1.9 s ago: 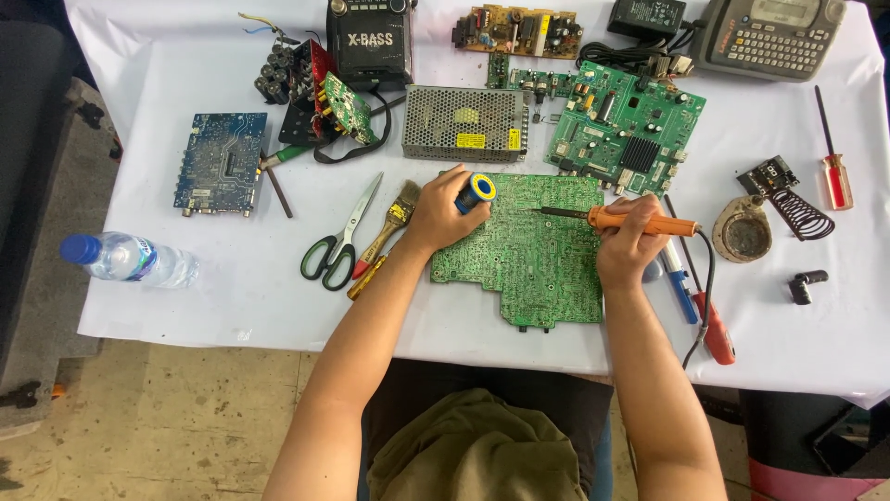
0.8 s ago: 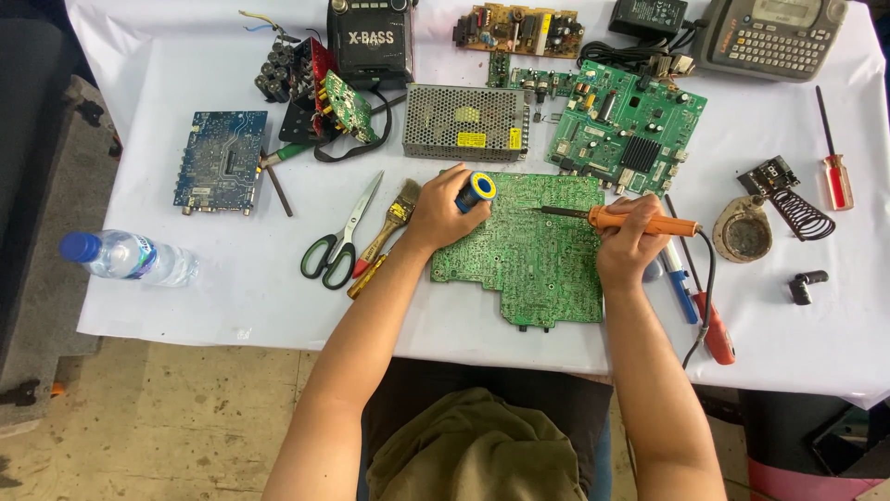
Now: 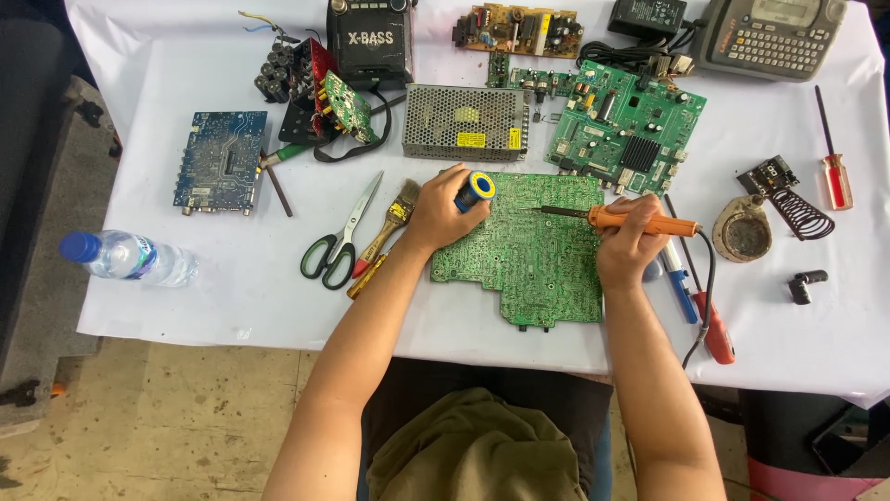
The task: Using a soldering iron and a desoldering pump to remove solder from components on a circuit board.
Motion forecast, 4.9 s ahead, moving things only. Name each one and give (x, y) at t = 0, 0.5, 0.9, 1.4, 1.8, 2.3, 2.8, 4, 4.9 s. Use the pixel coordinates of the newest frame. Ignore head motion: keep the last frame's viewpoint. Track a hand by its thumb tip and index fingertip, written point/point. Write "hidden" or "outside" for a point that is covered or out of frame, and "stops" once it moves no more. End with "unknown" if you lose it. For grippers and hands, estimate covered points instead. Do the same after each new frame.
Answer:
orange-handled soldering iron: (609, 218) (607, 219) (609, 219) (606, 217) (605, 218) (604, 219) (602, 217) (659, 124) (610, 172)
right hand: (659, 205)/(615, 213) (657, 205)/(613, 213) (657, 206)/(614, 213) (656, 205)/(612, 212) (653, 206)/(609, 213) (650, 206)/(608, 215) (647, 207)/(602, 215) (739, 102)/(662, 110) (659, 132)/(607, 166)

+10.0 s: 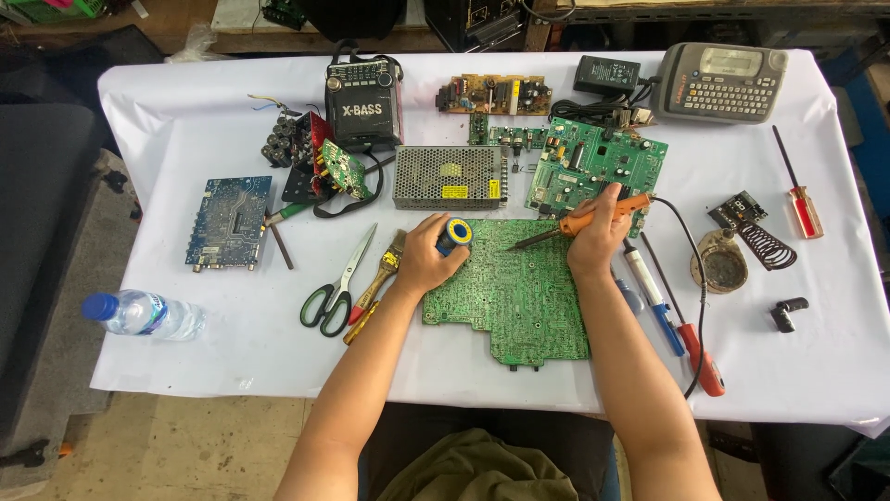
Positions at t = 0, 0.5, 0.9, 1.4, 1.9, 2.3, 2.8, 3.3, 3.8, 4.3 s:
left hand: (463, 246)/(460, 233) (463, 246)/(458, 231) (461, 246)/(457, 228) (456, 240)/(452, 226) stops

